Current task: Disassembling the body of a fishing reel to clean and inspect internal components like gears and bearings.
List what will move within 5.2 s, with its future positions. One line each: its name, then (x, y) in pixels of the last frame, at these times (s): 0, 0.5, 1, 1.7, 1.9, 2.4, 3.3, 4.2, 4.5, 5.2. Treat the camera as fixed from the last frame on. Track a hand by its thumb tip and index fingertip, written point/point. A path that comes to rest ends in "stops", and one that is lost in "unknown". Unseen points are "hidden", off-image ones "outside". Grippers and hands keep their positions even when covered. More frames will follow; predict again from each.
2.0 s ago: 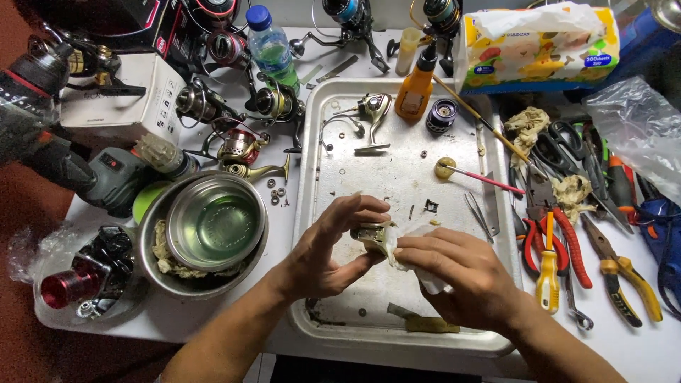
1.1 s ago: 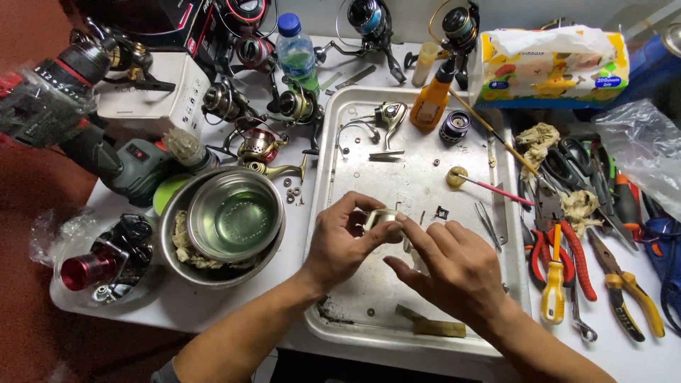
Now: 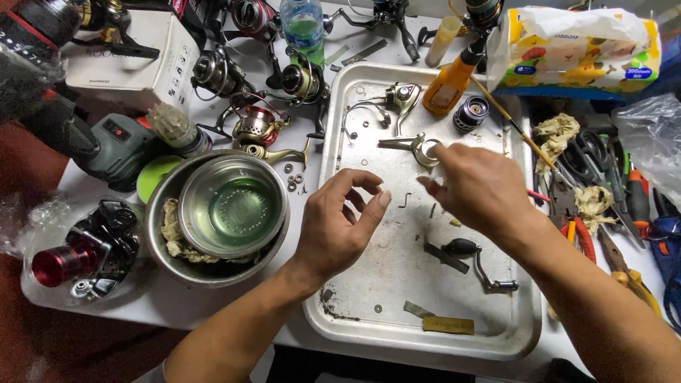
crumpled white tissue: hidden hidden (418, 225) (421, 221) (427, 228) (432, 222) (438, 232) (426, 237) (420, 227) (419, 245)
small bent wire lever: (404, 200) hidden hidden hidden hidden hidden hidden (433, 225) (445, 213) hidden
left hand: (388, 195)/(379, 186) (395, 200)/(388, 195) (402, 222)/(402, 220) (409, 212)/(411, 214) (422, 222)/(418, 224) (422, 231)/(420, 234) (411, 229)/(410, 232) (426, 239)/(424, 223) (426, 247)/(423, 207) (413, 248)/(415, 241)
right hand: (426, 183)/(435, 162) (422, 202)/(416, 200) (432, 235)/(423, 219) (435, 225)/(431, 197) (429, 236)/(425, 211) (426, 229)/(427, 223) (449, 231)/(444, 224) (448, 226)/(443, 226) (452, 226)/(447, 227) (434, 252)/(434, 246)

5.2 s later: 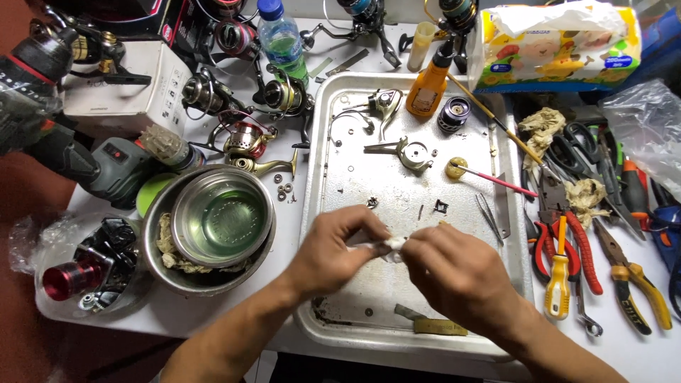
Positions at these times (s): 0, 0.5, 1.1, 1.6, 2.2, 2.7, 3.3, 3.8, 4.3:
crumpled white tissue: (392, 248) (389, 250) (348, 196) (369, 202) (432, 208) (442, 222) (430, 241) (456, 228) hidden
small bent wire lever: hidden hidden (426, 194) (406, 206) stops
small metal bail arm: (371, 202) (371, 202) (371, 202) (370, 203) (368, 203) (395, 215) (405, 235) (402, 233) (390, 226)
left hand: (388, 251)/(388, 244) (387, 253)/(386, 249) (347, 194)/(337, 185) (363, 207)/(353, 197) (366, 217)/(365, 202) (388, 225)/(390, 217) (396, 239)/(405, 226) (394, 241)/(391, 214) (393, 236)/(386, 213)
right hand: (405, 254)/(405, 249) (412, 252)/(410, 250) (436, 201)/(436, 203) (410, 209)/(412, 189) (427, 208)/(422, 191) (419, 226)/(421, 213) (412, 242)/(408, 234) (426, 225)/(426, 214) (413, 242)/(402, 237)

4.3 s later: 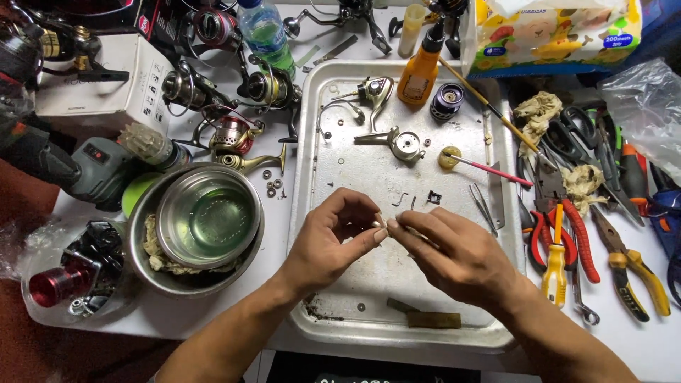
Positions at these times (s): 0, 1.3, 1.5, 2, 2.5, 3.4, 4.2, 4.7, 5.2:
crumpled white tissue: hidden (447, 230) (416, 241) (421, 243) (409, 236) (417, 239) (417, 244) (419, 245) (426, 237)
small metal bail arm: (382, 222) (385, 232) (387, 236) (396, 237) (391, 238) (387, 230) (387, 234) (384, 229) (388, 233)
left hand: (385, 233)/(378, 209) (381, 244)/(374, 218) (385, 246)/(380, 228) (392, 251)/(390, 224) (392, 251)/(397, 216) (389, 257)/(397, 229) (393, 259)/(396, 234) (386, 255)/(392, 225) (389, 257)/(394, 238)
right hand: (405, 239)/(393, 234) (433, 236)/(434, 220) (414, 244)/(416, 231) (403, 237)/(405, 244) (404, 238)/(400, 233) (397, 250)/(382, 234) (410, 251)/(388, 236) (418, 260)/(383, 243) (410, 251)/(381, 242)

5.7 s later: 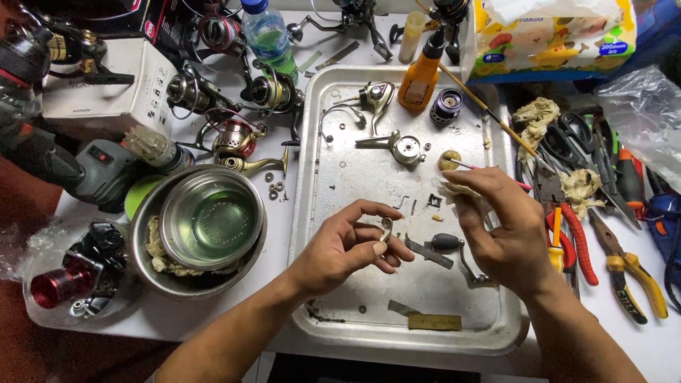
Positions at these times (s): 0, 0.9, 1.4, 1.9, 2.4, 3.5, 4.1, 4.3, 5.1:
crumpled white tissue: (460, 194) (446, 226) (440, 242) (464, 214) (461, 197) (419, 223) (427, 213) (428, 216) (423, 234)
small metal bail arm: (385, 229) (384, 231) (403, 239) (409, 283) (376, 214) (388, 225) (389, 229) (388, 224) (395, 232)
left hand: (385, 245)/(399, 219) (394, 245)/(390, 229) (398, 245)/(392, 242) (407, 282)/(396, 290) (367, 213)/(372, 232) (378, 217)/(387, 236) (375, 219)/(384, 240) (374, 212)/(384, 237) (384, 219)/(392, 243)
right hand: (458, 201)/(452, 178) (394, 250)/(402, 242) (413, 236)/(409, 244) (445, 227)/(445, 193) (463, 201)/(459, 190) (422, 223)/(419, 209) (429, 221)/(424, 208) (431, 219)/(427, 207) (401, 237)/(403, 222)

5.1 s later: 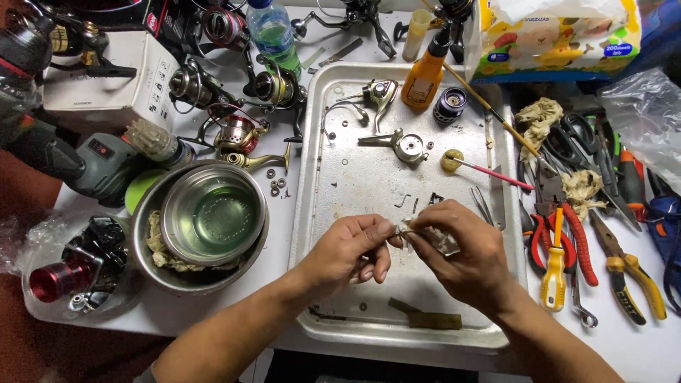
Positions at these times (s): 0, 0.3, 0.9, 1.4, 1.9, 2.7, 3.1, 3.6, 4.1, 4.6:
crumpled white tissue: (428, 233) (426, 246) (435, 246) (416, 261) (444, 225) (381, 252) (381, 252) (381, 252) hidden hidden
small metal bail arm: (400, 231) (402, 232) (403, 235) (396, 248) (382, 230) (367, 210) (384, 215) (377, 222) (384, 244) (391, 245)
black and orange screwdriver: hidden hidden hidden hidden hidden hidden hidden (531, 219) (556, 217) (469, 243)
yellow screwdriver: (554, 269) (554, 269) (554, 269) (554, 269) (554, 269) (554, 269) (554, 269) (552, 293) (558, 263) (558, 263)
left hand: (389, 218)/(397, 242) (393, 225)/(399, 251) (396, 235)/(384, 250) (395, 238)/(405, 240) (378, 213)/(396, 214) (364, 201)/(386, 183) (376, 212)/(378, 202) (363, 212)/(374, 211) (380, 219)/(385, 231) (383, 225)/(391, 230)
right hand: (407, 235)/(409, 220) (414, 230)/(410, 222) (427, 232)/(420, 221) (406, 258)/(405, 252) (435, 219)/(431, 212) (605, 223)/(613, 225) (538, 243)/(540, 206) (535, 236)/(536, 206) (597, 218)/(552, 214) (478, 255)/(476, 232)

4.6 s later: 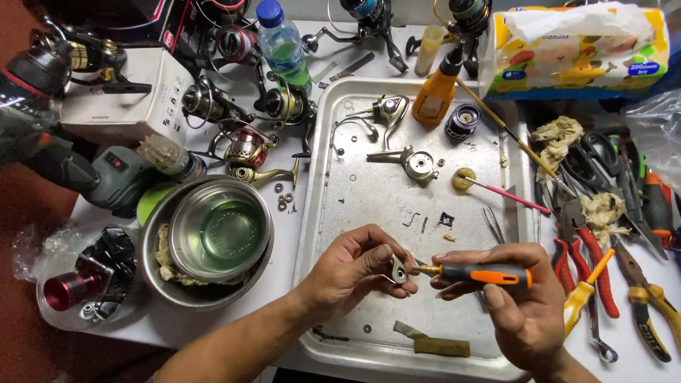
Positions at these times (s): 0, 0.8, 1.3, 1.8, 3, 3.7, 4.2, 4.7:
small metal bail arm: (397, 271) (399, 267) (399, 268) (397, 270) (408, 306) (403, 301) (401, 295) (397, 288)
black and orange screwdriver: (479, 274) (471, 277) (472, 292) (470, 286) (471, 286) (473, 306) (473, 293) (480, 278)
left hand: (389, 250)/(397, 255) (389, 253)/(396, 254) (397, 264)/(397, 255) (399, 265)/(407, 256) (416, 292)/(421, 286) (413, 284)/(413, 285) (409, 280)/(413, 279) (406, 271)/(412, 269)
right hand: (488, 289)/(487, 262) (458, 289)/(479, 269) (449, 296)/(459, 277) (452, 288)/(451, 275) (453, 296)/(451, 287) (448, 310)/(450, 298) (450, 299)/(451, 287) (464, 278)/(462, 278)

